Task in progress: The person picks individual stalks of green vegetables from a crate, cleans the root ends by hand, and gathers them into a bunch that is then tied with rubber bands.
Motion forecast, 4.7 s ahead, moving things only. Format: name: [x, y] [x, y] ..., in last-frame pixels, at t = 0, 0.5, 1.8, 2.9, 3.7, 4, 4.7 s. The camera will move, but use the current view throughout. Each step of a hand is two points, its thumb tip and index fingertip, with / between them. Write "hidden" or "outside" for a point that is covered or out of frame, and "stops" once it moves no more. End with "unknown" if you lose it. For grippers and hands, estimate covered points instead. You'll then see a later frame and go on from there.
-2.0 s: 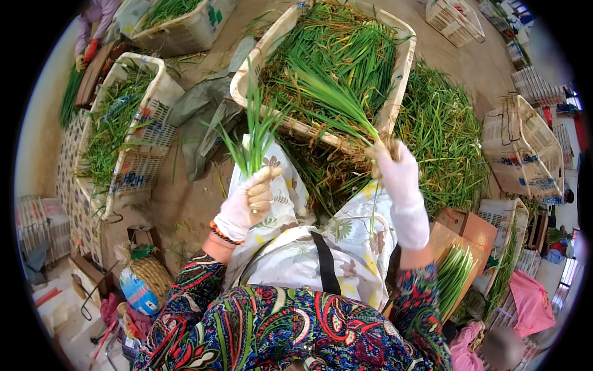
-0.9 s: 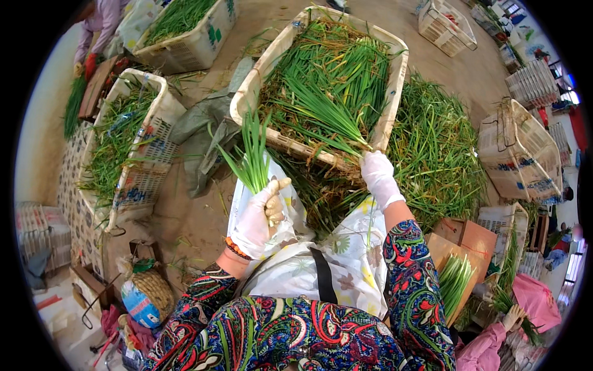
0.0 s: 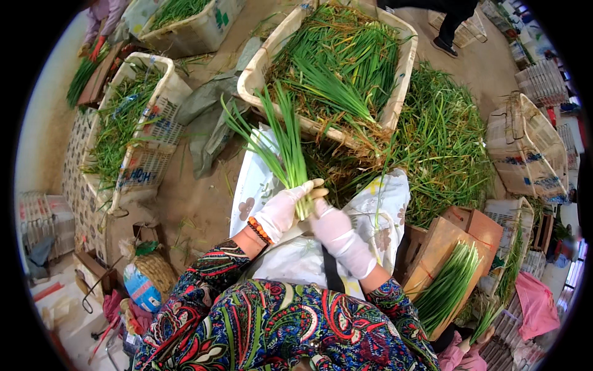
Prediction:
small bunch of green stalks: [291, 162] [266, 131] [279, 136] [269, 119] [294, 125] [299, 143] [274, 129]
left hand: [309, 183]/[320, 184] [280, 150]/[296, 147] [298, 154]/[306, 156] [287, 125]/[292, 127] [318, 147]/[315, 150] [321, 168]/[329, 168] [294, 148]/[304, 148]
right hand: [312, 212]/[318, 210] [383, 120]/[382, 117] [349, 159]/[343, 173] [360, 199]/[359, 204] [320, 176]/[311, 197] [325, 174]/[321, 192] [380, 144]/[382, 158]

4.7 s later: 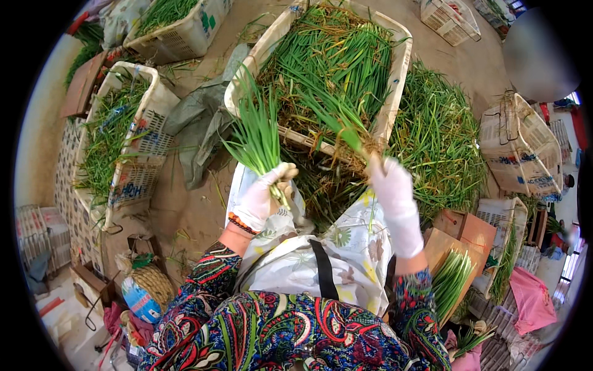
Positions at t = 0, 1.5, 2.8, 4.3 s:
small bunch of green stalks: [261, 147] [273, 136] [288, 157] [175, 155]
left hand: [283, 166]/[293, 165] [300, 155]/[309, 151] [313, 181]/[315, 185] [183, 196]/[210, 172]
right hand: [371, 159]/[374, 172] [376, 206]/[380, 205] [325, 180]/[320, 188] [316, 215]/[324, 212]

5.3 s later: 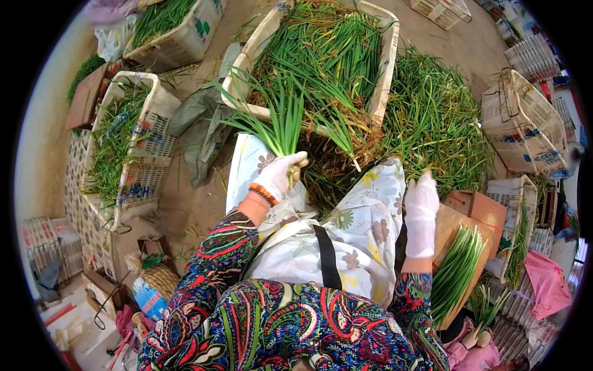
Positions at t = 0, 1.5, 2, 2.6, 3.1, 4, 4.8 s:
small bunch of green stalks: [283, 132] [286, 131] [258, 126] [261, 158] [242, 167] [239, 158] [239, 137]
left hand: [301, 150]/[307, 156] [312, 150]/[316, 150] [277, 131]/[284, 134] [279, 179]/[287, 176] [256, 204]/[260, 192] [246, 190]/[261, 180] [254, 156]/[264, 159]
right hand: [409, 178]/[413, 173] [339, 167]/[334, 173] [353, 175]/[349, 186] [280, 193]/[295, 195] [287, 177]/[292, 196] [344, 207]/[349, 197] [315, 188]/[322, 193]

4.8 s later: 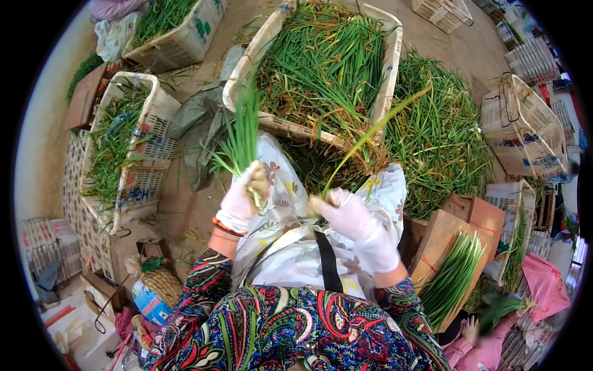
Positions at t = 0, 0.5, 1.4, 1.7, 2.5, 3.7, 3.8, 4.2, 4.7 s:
small bunch of green stalks: [243, 144] [240, 143] [241, 112] [258, 119] [282, 112] [247, 126] [249, 128] [272, 136] [261, 133]
clump of stalks with withered leaves: hidden [341, 118] [455, 157] [495, 150] [362, 162] [299, 161] [302, 152] hidden hidden
left hand: [258, 163]/[269, 166] [249, 166]/[257, 174] [243, 136]/[249, 145] [264, 141]/[283, 139] [319, 141]/[325, 139] [279, 135]/[282, 139] [283, 140]/[285, 144] [309, 156]/[319, 153] [290, 146]/[301, 139]
right hand: [320, 197]/[327, 201] [359, 126]/[362, 120] [506, 150]/[506, 146] [539, 146]/[534, 148] [392, 162]/[378, 152] [311, 166]/[307, 176] [316, 166]/[316, 174] [327, 171]/[330, 171] [345, 170]/[327, 181]

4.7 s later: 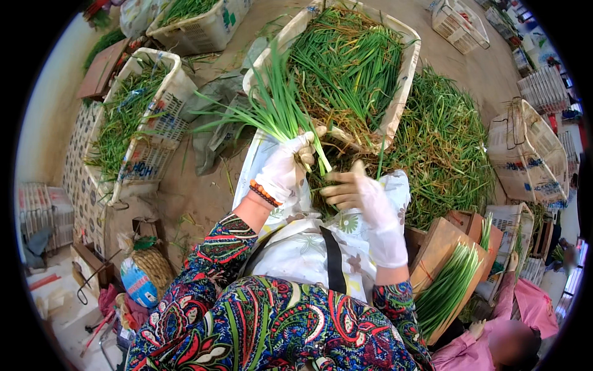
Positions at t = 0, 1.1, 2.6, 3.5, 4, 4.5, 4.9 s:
small bunch of green stalks: [283, 116] [285, 123] [273, 153] [347, 277] [469, 312] [475, 307] [474, 291]
large bundle of cleaned green stalks: [448, 288] [448, 288] [448, 288] [448, 288] [448, 288] [455, 308] [458, 308]
left hand: [309, 133]/[320, 128] [313, 152]/[320, 150] [273, 198]/[276, 198] [297, 258]/[299, 252] [433, 215]/[471, 210] [456, 282]/[466, 290] [450, 281]/[458, 284]
right hand: [359, 163]/[339, 174] [335, 180]/[343, 168] [278, 218]/[264, 199] [381, 306]/[386, 299] [461, 320]/[461, 321] [467, 317]/[463, 318] [465, 302]/[465, 305]

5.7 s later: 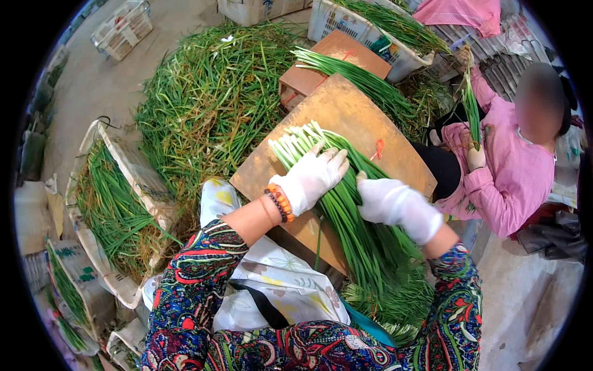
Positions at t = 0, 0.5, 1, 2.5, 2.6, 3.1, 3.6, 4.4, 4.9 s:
large bundle of cleaned green stalks: [350, 199] [350, 195] [361, 189] [356, 198] [353, 192] [347, 192] [346, 187] [349, 183] [359, 193]
red band: [378, 149] [367, 138] [363, 154] [329, 156] [328, 160] [336, 169] hidden hidden [348, 180]
left hand: [324, 181]/[345, 160] [328, 179]/[352, 151] [334, 181]/[354, 148] [314, 208]/[317, 203] [320, 188]/[319, 183] [330, 172]/[325, 168] [331, 168]/[327, 164] [356, 187]/[353, 179] [332, 219]/[334, 214]
right hand: [365, 193]/[364, 180] [366, 144]/[374, 148] [362, 156]/[364, 154] [328, 161]/[331, 156] [329, 163]/[331, 156] [339, 173]/[335, 160] [339, 165]/[339, 161] [374, 157]/[367, 154] [337, 196]/[312, 197]

